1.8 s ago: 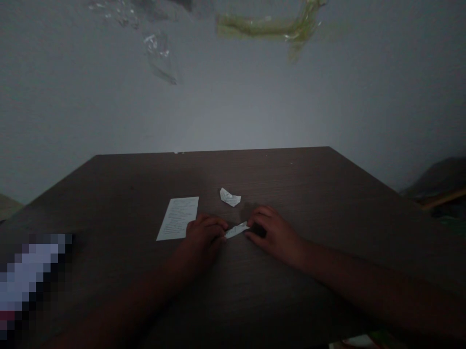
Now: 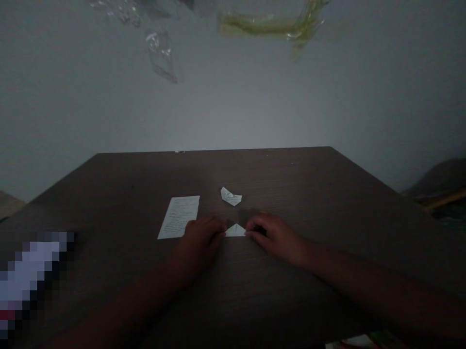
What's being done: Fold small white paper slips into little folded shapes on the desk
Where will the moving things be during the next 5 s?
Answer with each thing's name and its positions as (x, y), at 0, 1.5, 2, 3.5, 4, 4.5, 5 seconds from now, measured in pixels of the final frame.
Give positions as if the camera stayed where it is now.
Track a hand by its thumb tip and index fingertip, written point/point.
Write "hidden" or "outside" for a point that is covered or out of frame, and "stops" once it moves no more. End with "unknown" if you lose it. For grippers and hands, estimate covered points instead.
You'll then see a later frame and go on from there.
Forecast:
small white folded paper slip: (235, 231) (237, 238) (238, 242) (239, 243) (240, 243) (238, 242) (237, 244)
left hand: (220, 234)/(225, 237) (217, 252)/(242, 238) (226, 253)/(240, 246) (226, 249)/(241, 244) (226, 248)/(239, 245) (221, 250)/(239, 252) (220, 258)/(237, 256)
right hand: (248, 233)/(246, 235) (252, 232)/(247, 230) (251, 238)/(247, 237) (247, 240)/(246, 244) (246, 243)/(246, 250) (249, 267)/(246, 269) (246, 244)/(243, 247)

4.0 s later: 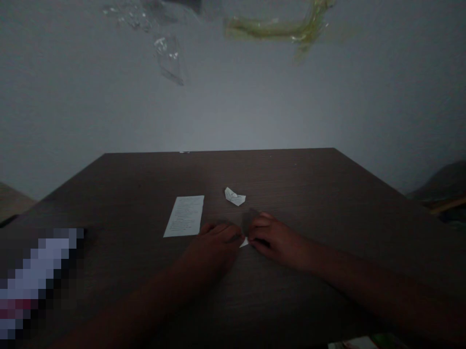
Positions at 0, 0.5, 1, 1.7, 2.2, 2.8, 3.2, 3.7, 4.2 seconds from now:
small white folded paper slip: (244, 242) (242, 242) (240, 244) (241, 244) (240, 243) (238, 248) (234, 251) stops
left hand: (230, 247)/(243, 245) (225, 249)/(242, 251) (224, 257)/(241, 256) (224, 258)/(241, 256) (224, 262)/(242, 256) (228, 262)/(247, 249) (226, 265)/(239, 242) (223, 263)/(237, 250) (226, 260)/(235, 248)
right hand: (249, 243)/(250, 249) (253, 266)/(250, 268) (250, 244)/(247, 247) (247, 245)/(249, 246) (249, 250)/(251, 249) (247, 234)/(246, 238) (246, 280)/(238, 251) (243, 273)/(240, 255) (244, 271)/(242, 260)

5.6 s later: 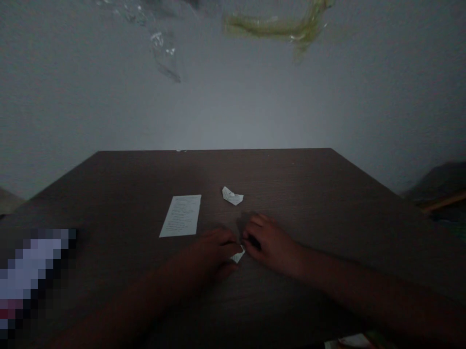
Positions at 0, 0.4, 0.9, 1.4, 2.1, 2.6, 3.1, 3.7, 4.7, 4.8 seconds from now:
small white folded paper slip: (237, 255) (240, 253) (241, 254) (242, 254) (241, 248) (242, 247) (239, 239) (235, 239) (240, 243) (241, 244)
left hand: (229, 262)/(242, 255) (230, 264)/(245, 251) (235, 267)/(246, 252) (236, 269)/(245, 252) (232, 266)/(242, 257) (228, 264)/(242, 259) (224, 252)/(239, 256) (224, 246)/(232, 232) (239, 253)/(239, 243) (239, 253)/(239, 243)
right hand: (245, 241)/(245, 242) (249, 239)/(249, 239) (251, 244)/(255, 243) (253, 246)/(257, 245) (251, 245)/(256, 245) (252, 242)/(250, 241) (248, 248)/(244, 247) (245, 248)/(236, 249) (243, 248)/(244, 249) (242, 248)/(245, 247)

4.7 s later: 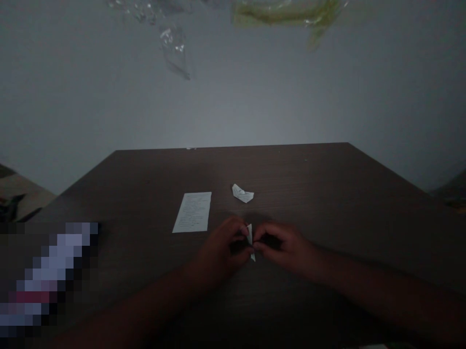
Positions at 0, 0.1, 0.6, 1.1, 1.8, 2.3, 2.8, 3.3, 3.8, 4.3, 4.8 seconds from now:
small white folded paper slip: (250, 240) (252, 241) (251, 241) (259, 245) (254, 250) (252, 255) (250, 252) (247, 247) (246, 248) (249, 247) (250, 245)
left hand: (250, 250)/(250, 240) (250, 250)/(250, 240) (250, 250)/(247, 234) (255, 258)/(262, 228) (244, 249)/(258, 249) (235, 255)/(259, 260) (229, 266)/(244, 278) (231, 272)/(245, 259) (234, 260)/(232, 270) (240, 252)/(244, 257) (239, 246)/(241, 247)
right hand: (254, 246)/(255, 247) (253, 245)/(256, 244) (253, 244)/(257, 242) (258, 241)/(257, 232) (257, 249)/(257, 246) (262, 258)/(253, 259) (261, 259)/(249, 251) (247, 292)/(242, 234) (248, 291)/(243, 233) (249, 275)/(243, 234) (254, 241)/(254, 246)

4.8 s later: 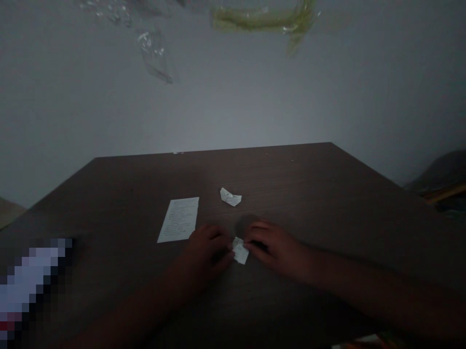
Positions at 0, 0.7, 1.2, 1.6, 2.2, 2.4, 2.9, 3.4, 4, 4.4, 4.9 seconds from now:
small white folded paper slip: (240, 250) (239, 239) (239, 242) (243, 252) (240, 247) (240, 247) (238, 237) (238, 238) (239, 242) (242, 243) (242, 246)
left hand: (228, 251)/(231, 252) (223, 242)/(226, 246) (225, 246)/(222, 254) (230, 251)/(223, 260) (228, 249)/(225, 239) (228, 249)/(230, 248) (222, 245)/(226, 246) (223, 245)/(225, 250) (228, 245)/(226, 251) (231, 245)/(229, 250) (232, 247)/(228, 247)
right hand: (243, 246)/(243, 250) (244, 239)/(243, 241) (244, 241)/(250, 243) (245, 246)/(256, 250) (241, 242)/(255, 235) (241, 245)/(248, 241) (245, 241)/(248, 239) (246, 246)/(253, 241) stops

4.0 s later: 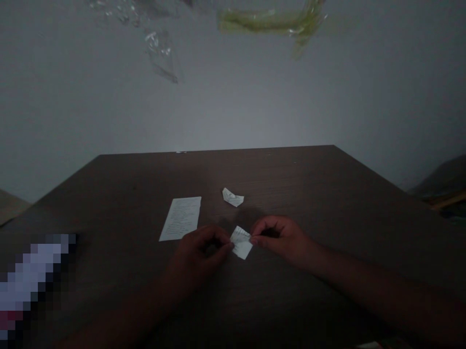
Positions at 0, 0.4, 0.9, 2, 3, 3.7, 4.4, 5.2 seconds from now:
small white folded paper slip: (241, 242) (243, 244) (244, 246) (246, 255) (249, 254) (248, 261) (244, 258) (242, 248)
left hand: (230, 244)/(227, 250) (233, 245)/(230, 250) (234, 247)/(230, 247) (236, 255)/(242, 262) (238, 292)/(246, 270) (237, 270)/(239, 273) (227, 261)/(238, 262) (235, 244)/(238, 248)
right hand: (247, 241)/(253, 240) (248, 237)/(256, 239) (246, 240)/(256, 241) (240, 246)/(244, 249) (249, 237)/(252, 245) (252, 247)/(246, 250) (252, 282)/(245, 262) (245, 247)/(248, 243)

